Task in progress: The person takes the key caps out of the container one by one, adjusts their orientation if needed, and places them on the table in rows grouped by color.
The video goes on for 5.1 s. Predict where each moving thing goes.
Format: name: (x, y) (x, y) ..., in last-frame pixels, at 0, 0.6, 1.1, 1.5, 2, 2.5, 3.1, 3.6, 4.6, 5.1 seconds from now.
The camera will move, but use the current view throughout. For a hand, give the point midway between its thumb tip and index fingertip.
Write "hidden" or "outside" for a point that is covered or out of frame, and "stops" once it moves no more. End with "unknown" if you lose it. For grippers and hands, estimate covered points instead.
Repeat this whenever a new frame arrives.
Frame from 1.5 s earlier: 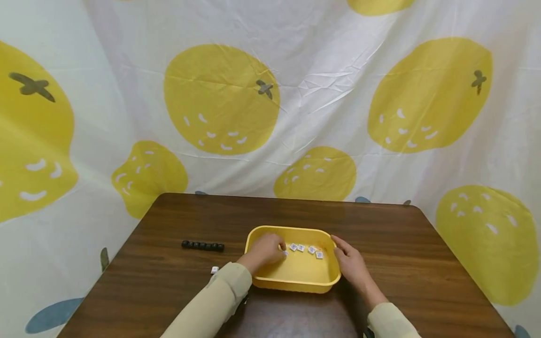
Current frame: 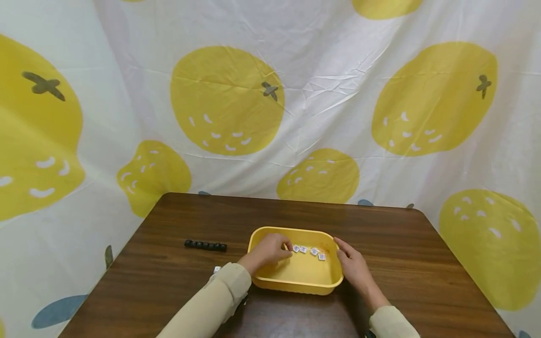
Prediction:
white key cap: (290, 252) (287, 244) (261, 232) (238, 233) (208, 254) (211, 269) stops
left hand: (293, 249) (290, 241) (267, 230) (243, 231) (217, 250) (218, 264) (219, 261) (246, 239) (282, 236) (281, 247)

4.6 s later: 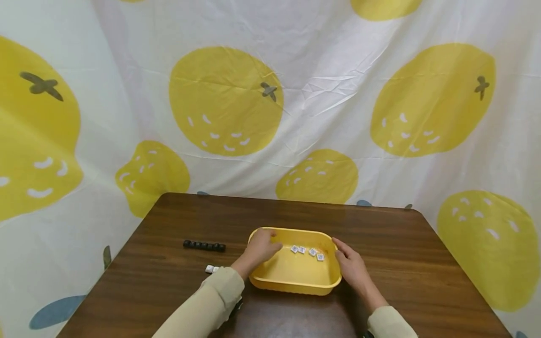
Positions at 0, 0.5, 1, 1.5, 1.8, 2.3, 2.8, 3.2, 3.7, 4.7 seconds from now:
white key cap: (275, 249) (278, 251) (280, 254) (282, 254) (282, 254) (283, 256) (284, 257) (284, 260) (285, 254) (284, 255)
left hand: (280, 237) (280, 247) (281, 250) (283, 252) stops

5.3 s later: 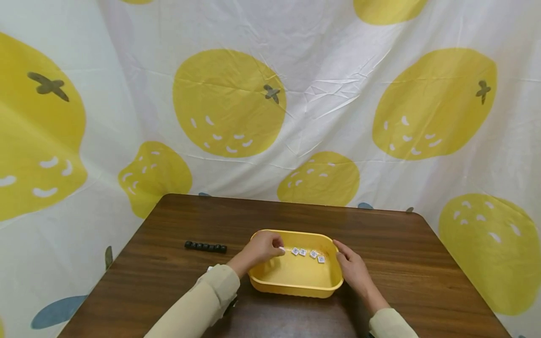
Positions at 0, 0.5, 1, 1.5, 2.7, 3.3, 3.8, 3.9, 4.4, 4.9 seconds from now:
white key cap: (281, 249) (273, 244) (249, 236) (213, 253) (203, 268) stops
left hand: (285, 247) (277, 240) (256, 234) (222, 247) (212, 261) (213, 263) (237, 241) (249, 238) (292, 243) (293, 250)

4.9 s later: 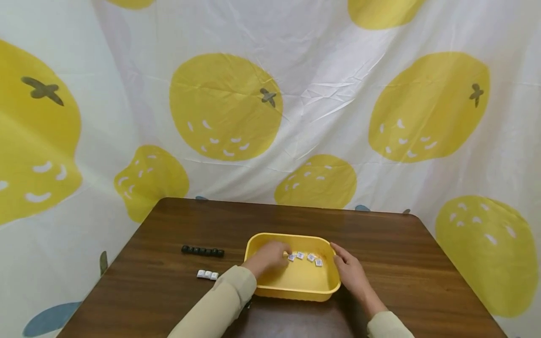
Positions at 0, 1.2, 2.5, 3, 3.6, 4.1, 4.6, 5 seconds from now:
white key cap: (292, 257) (287, 263) (281, 251) (260, 241) (234, 243) (210, 249) (185, 262) (183, 272)
left hand: (290, 253) (289, 259) (284, 248) (267, 236) (241, 238) (219, 243) (195, 255) (194, 265)

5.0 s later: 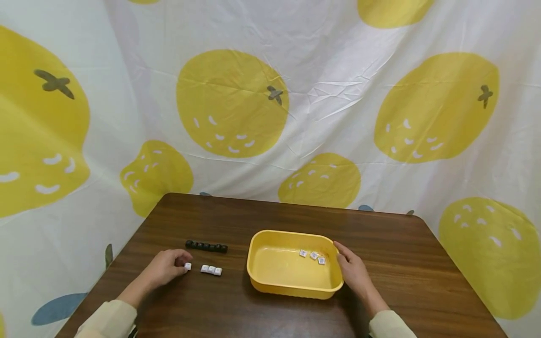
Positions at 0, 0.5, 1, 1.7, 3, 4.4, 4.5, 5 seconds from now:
left hand: (198, 260) (199, 261) (200, 261) (204, 260) (233, 242) (302, 254) (303, 255) (297, 256)

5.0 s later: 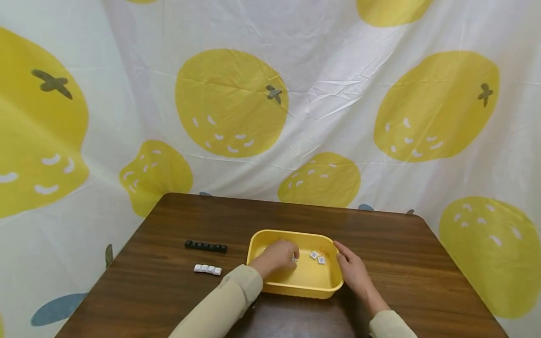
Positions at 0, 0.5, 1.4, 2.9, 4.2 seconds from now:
white key cap: (294, 258) (292, 261) (286, 254) (186, 259) (191, 268)
left hand: (297, 256) (293, 260) (288, 250) (196, 254) (200, 262)

